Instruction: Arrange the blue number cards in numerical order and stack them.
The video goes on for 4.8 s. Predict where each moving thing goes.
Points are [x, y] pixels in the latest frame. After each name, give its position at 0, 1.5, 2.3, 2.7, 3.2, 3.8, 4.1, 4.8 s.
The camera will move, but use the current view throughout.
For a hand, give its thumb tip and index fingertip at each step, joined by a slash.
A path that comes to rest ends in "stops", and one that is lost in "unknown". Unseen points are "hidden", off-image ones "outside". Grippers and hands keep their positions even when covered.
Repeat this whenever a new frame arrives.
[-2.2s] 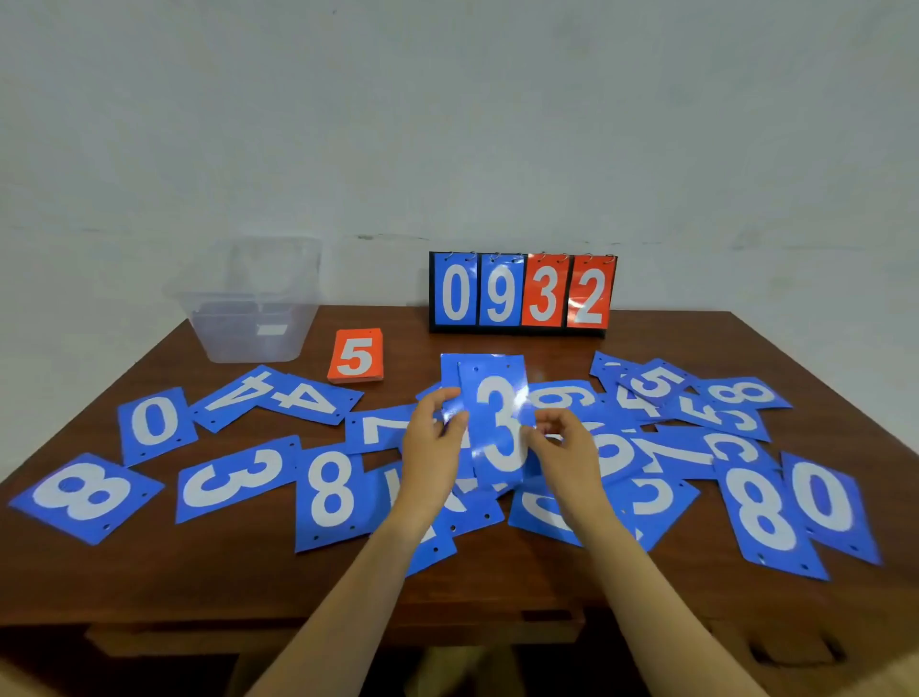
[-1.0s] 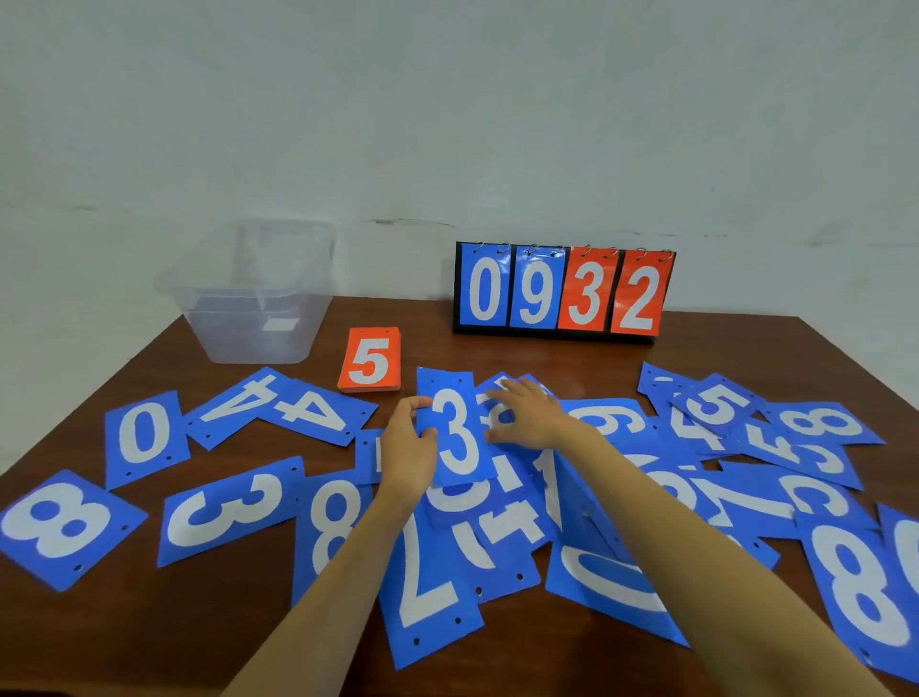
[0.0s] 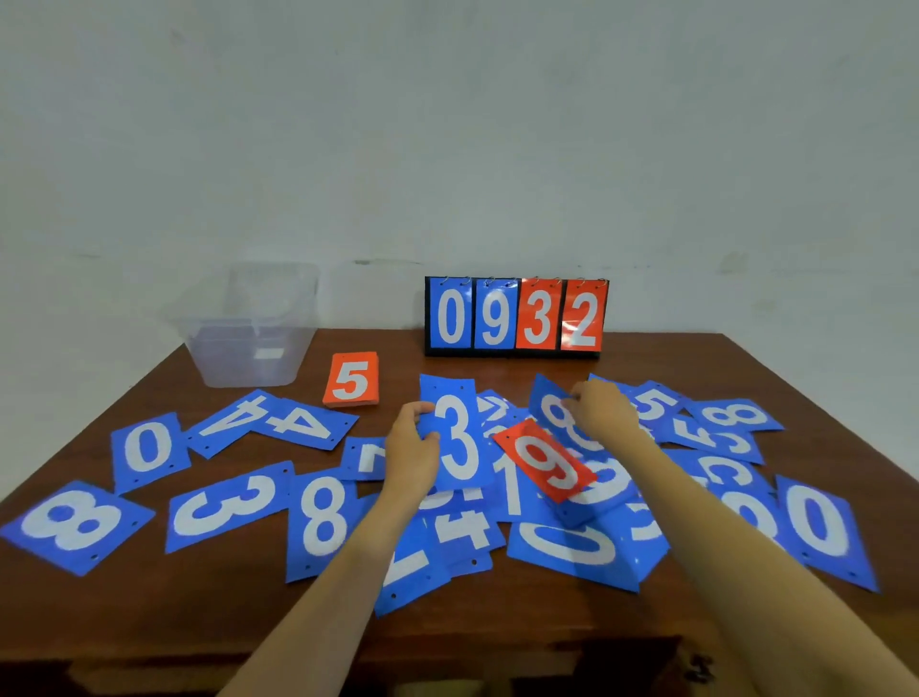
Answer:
stack of blue number cards: [452, 434] [396, 449] [476, 441] [465, 444] [449, 463] [402, 445] [324, 410] [309, 409]
blue 5 card: [462, 492] [462, 492] [491, 455] hidden hidden hidden hidden hidden
red 9 card: [544, 458] [544, 458] [544, 458] [544, 458] [543, 459] [477, 416] [368, 366] [350, 374]
left hand: [429, 428]/[429, 402] [372, 454]/[372, 421] [462, 424]/[476, 400] [445, 429]/[449, 405] [430, 450]/[429, 426] [380, 435]/[376, 412] [301, 402]/[296, 381] [288, 399]/[284, 384]
right hand: [570, 402]/[582, 414] [469, 469]/[470, 444] [485, 401]/[482, 381] [480, 389]/[488, 373] [526, 477]/[560, 434] [499, 394]/[497, 399] [397, 364]/[392, 366] [375, 369]/[384, 363]

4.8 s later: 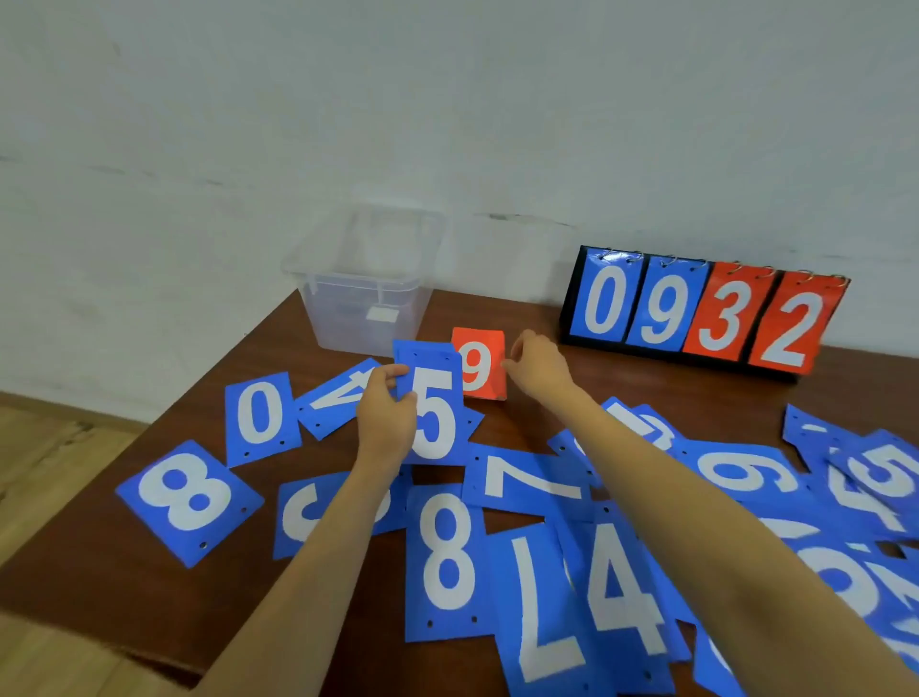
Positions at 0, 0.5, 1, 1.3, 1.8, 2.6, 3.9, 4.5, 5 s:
stack of blue number cards: [431, 404] [458, 456] [595, 517] [660, 538] [516, 516] [517, 524] [523, 455] [518, 458] [568, 412]
blue 7 card: [527, 481] [548, 506] [745, 554] hidden hidden hidden hidden hidden hidden
blue 4 card: [617, 585] [617, 585] [617, 585] [617, 585] [608, 565] [620, 546] hidden hidden hidden
blue card with 2 and 1: [643, 465] [643, 465] [643, 465] [643, 465] [643, 465] [643, 465] [598, 439] [590, 443] [637, 483]
left hand: [409, 390]/[405, 370] [430, 443]/[422, 409] [571, 498]/[569, 475] [638, 523]/[625, 490] [486, 508]/[477, 474] [488, 514]/[478, 481] [495, 443]/[494, 424] [490, 446]/[492, 427] [554, 405]/[557, 393]
right hand: [505, 359]/[515, 352] [540, 464]/[542, 443] [736, 489]/[744, 496] [692, 535]/[709, 539] [585, 591]/[618, 507] [604, 566]/[631, 523] [569, 477]/[594, 432] [586, 475]/[564, 414] [682, 462]/[664, 431]

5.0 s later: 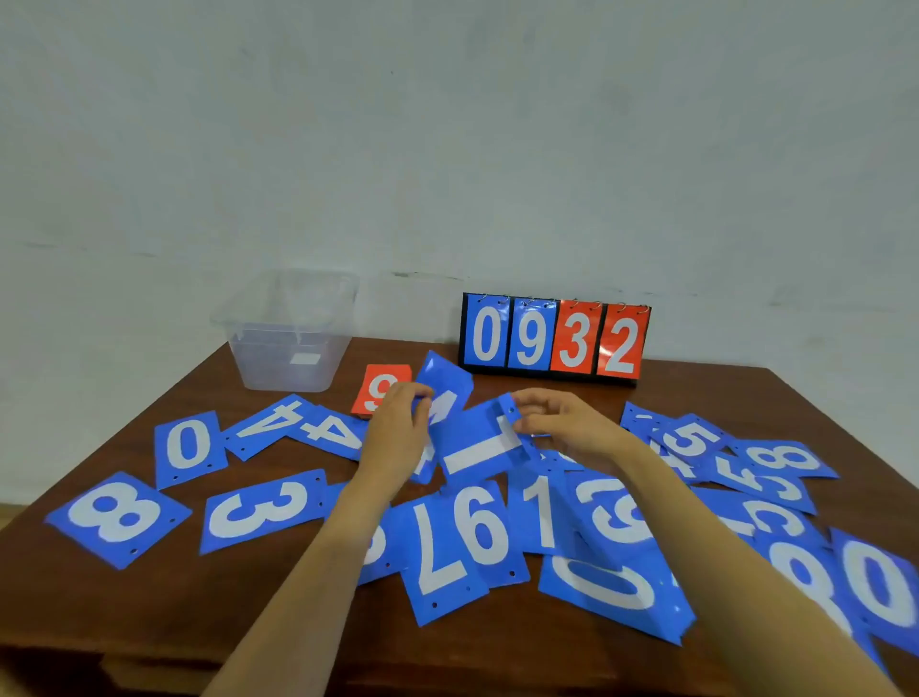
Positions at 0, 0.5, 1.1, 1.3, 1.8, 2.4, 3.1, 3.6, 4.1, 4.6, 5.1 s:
stack of blue number cards: [438, 402] [476, 424] [503, 449] [477, 439] [454, 442] [475, 432] [507, 452] [440, 438] [434, 438] [429, 436] [458, 433]
blue 1 card: [540, 510] [540, 510] [540, 510] [540, 510] [538, 508] [586, 412] hidden hidden hidden hidden hidden
blue card with 8 and 7: hidden hidden hidden [513, 433] [513, 433] [513, 433] [505, 435] [501, 437] [495, 436] [493, 424] [494, 398]
left hand: [426, 397]/[430, 390] [470, 430]/[464, 401] [485, 441]/[498, 415] [455, 436]/[467, 411] [436, 437]/[438, 411] [449, 432]/[465, 397] [493, 435]/[495, 414] [417, 436]/[425, 409] [411, 435]/[415, 410] [405, 431]/[409, 405] [442, 398]/[443, 404]
right hand: [512, 425]/[499, 405] [536, 414]/[529, 413] [519, 410]/[536, 397] [530, 424]/[542, 412] [528, 483]/[538, 458] [603, 347]/[595, 346] [519, 385]/[524, 370] [498, 435]/[528, 415] [494, 444]/[532, 405] [506, 409]/[518, 390] [507, 423]/[492, 417]

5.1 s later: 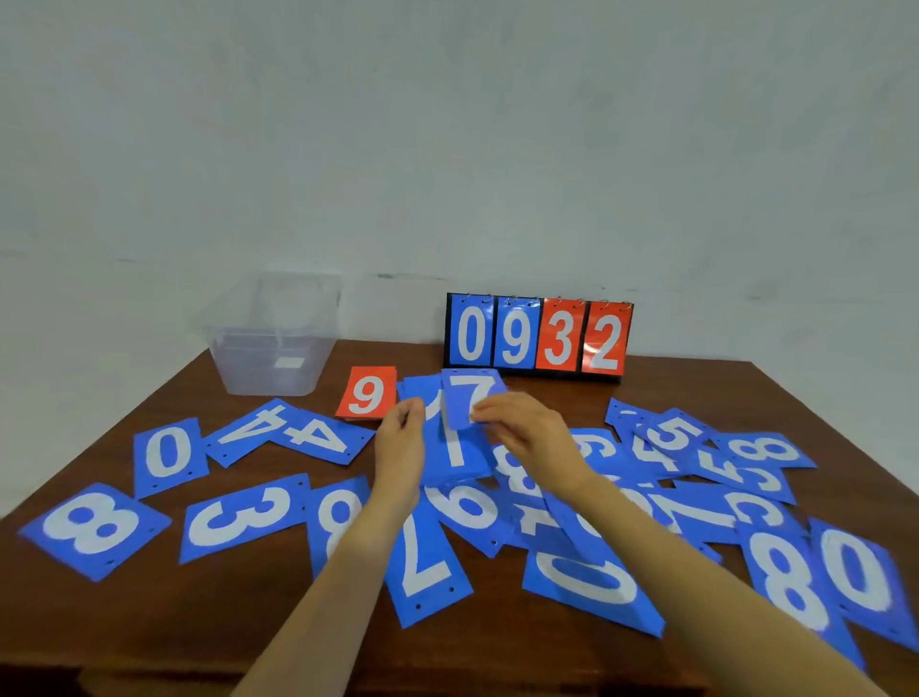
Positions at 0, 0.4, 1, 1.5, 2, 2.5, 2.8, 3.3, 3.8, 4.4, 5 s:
stack of blue number cards: [441, 434] [461, 439] [451, 441] [393, 455] [419, 460] [523, 461] [546, 462] [540, 487] [521, 489] [499, 473] [506, 454]
blue card with 8 and 7: [474, 398] [494, 422] hidden hidden hidden hidden hidden hidden hidden hidden hidden
blue card with 9 and 8: [470, 509] [470, 509] [470, 509] [467, 501] [503, 392] [540, 461] hidden hidden hidden hidden hidden
blue 6 card: [604, 514] [604, 514] [604, 514] [604, 514] [604, 514] [604, 514] [604, 514] [612, 514] [619, 489] [533, 470] hidden
left hand: [423, 399]/[425, 406] [457, 432]/[444, 404] [426, 441]/[427, 416] [373, 465]/[379, 431] [394, 463]/[400, 429] [514, 446]/[508, 430] [530, 448]/[528, 428] [526, 472]/[524, 442] [503, 478]/[503, 455] [484, 461]/[480, 442] [477, 449]/[480, 426]
right hand: [488, 423]/[473, 417] [488, 477]/[475, 464] [475, 445]/[486, 405] [460, 513]/[483, 492] [537, 386]/[529, 381] [579, 463]/[560, 451] [600, 459]/[581, 445] [611, 520]/[644, 481] [650, 457]/[654, 465] [559, 488]/[588, 506] [580, 464]/[594, 442]

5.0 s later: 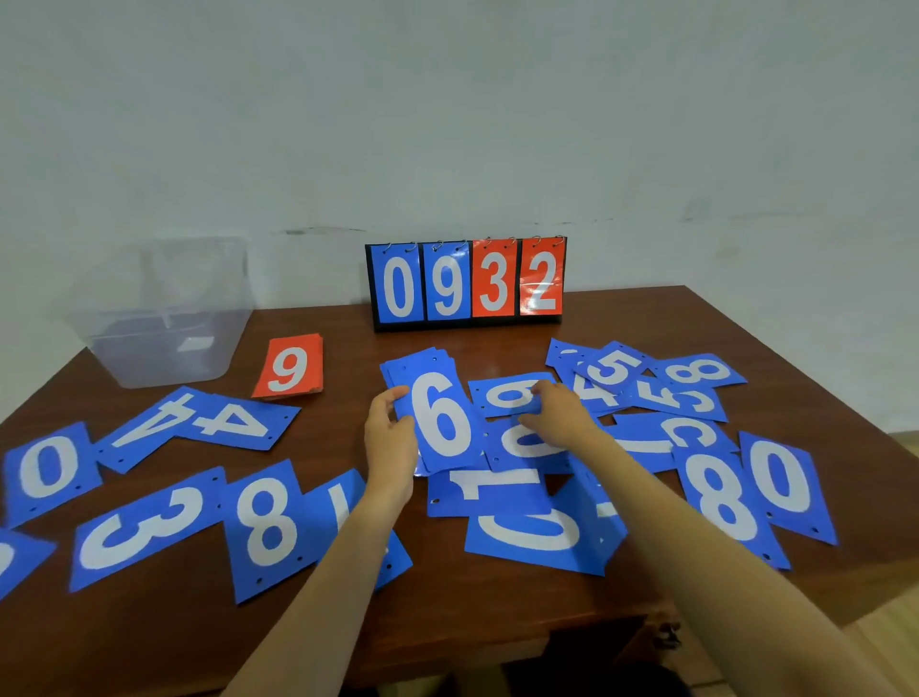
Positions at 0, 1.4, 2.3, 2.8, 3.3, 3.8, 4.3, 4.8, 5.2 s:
stack of blue number cards: [438, 414] [419, 413] [459, 422] [452, 417] [439, 413] [440, 416] [456, 428] [467, 418] [461, 419]
blue 9 card: [511, 394] [470, 385] hidden hidden hidden hidden hidden hidden hidden
blue 0 card: [528, 441] [528, 441] [535, 439] [539, 438] [557, 342] [460, 418] hidden hidden hidden
blue 1 card: hidden hidden [540, 406] [540, 406] [540, 406] [537, 407] [534, 408] [547, 405] [555, 364]
left hand: [406, 413]/[407, 389] [403, 409]/[407, 386] [436, 420]/[442, 402] [429, 416]/[435, 397] [413, 413]/[413, 386] [413, 406]/[411, 385] [435, 420]/[430, 400] [449, 409]/[446, 390] [442, 410]/[439, 390]
right hand: [519, 411]/[533, 387] [493, 367]/[502, 378] [532, 426]/[537, 397] [538, 446]/[547, 405] [574, 355]/[574, 345] [484, 418]/[503, 410] [531, 414]/[541, 401] [528, 419]/[539, 386] [550, 336]/[550, 334]

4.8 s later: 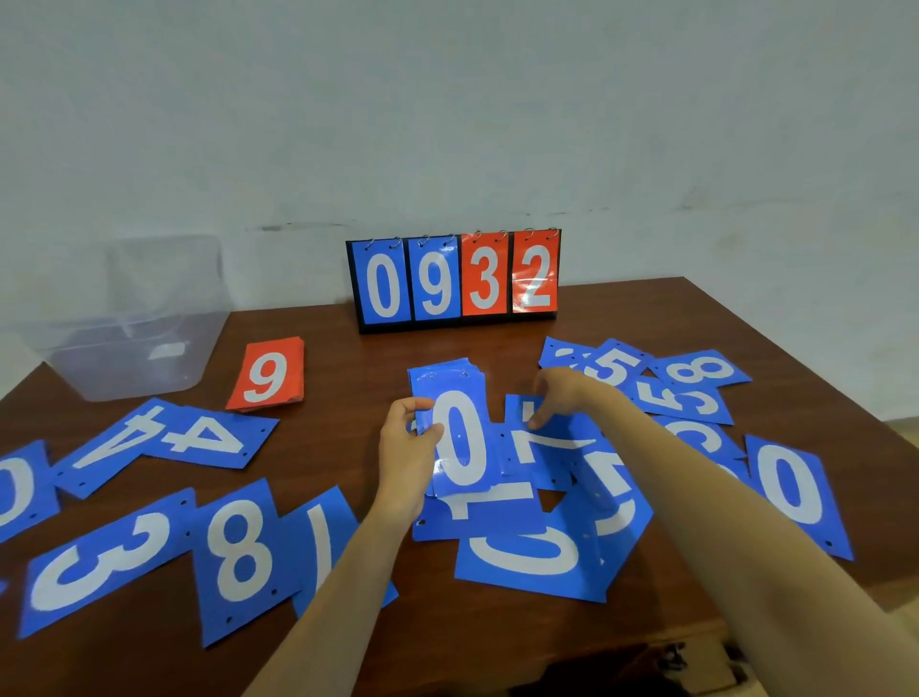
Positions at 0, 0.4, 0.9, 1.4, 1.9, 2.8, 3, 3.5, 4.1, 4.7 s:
stack of blue number cards: [457, 431] [450, 433] [428, 434] [399, 425] [349, 447] [351, 465] [346, 469] [354, 469] [232, 508] [221, 537]
blue 1 card: [543, 411] [550, 369] [508, 316] [410, 417] hidden hidden hidden hidden hidden hidden
blue 1 card: [480, 506] [480, 506] [480, 506] [480, 506] [480, 506] [477, 504] [470, 478] [385, 468] hidden hidden
blue 7 card: [330, 549] [330, 549] [330, 549] [330, 549] [330, 549] [330, 549] [330, 549] [330, 549] [331, 576] [361, 544]
left hand: [437, 421]/[433, 401] [429, 423]/[425, 402] [404, 422]/[396, 396] [382, 420]/[363, 397] [315, 453]/[313, 420] [320, 467]/[321, 434] [316, 470]/[316, 437] [332, 459]/[328, 433] [198, 505]/[181, 484] [191, 529]/[175, 505]
right hand: [523, 426]/[534, 390] [544, 339]/[544, 336] [559, 326]/[579, 304] [437, 439]/[467, 418] [439, 456]/[446, 415] [447, 517]/[444, 461] [443, 457]/[443, 437] [398, 408]/[424, 410] [304, 549]/[346, 491] [343, 551]/[349, 467]

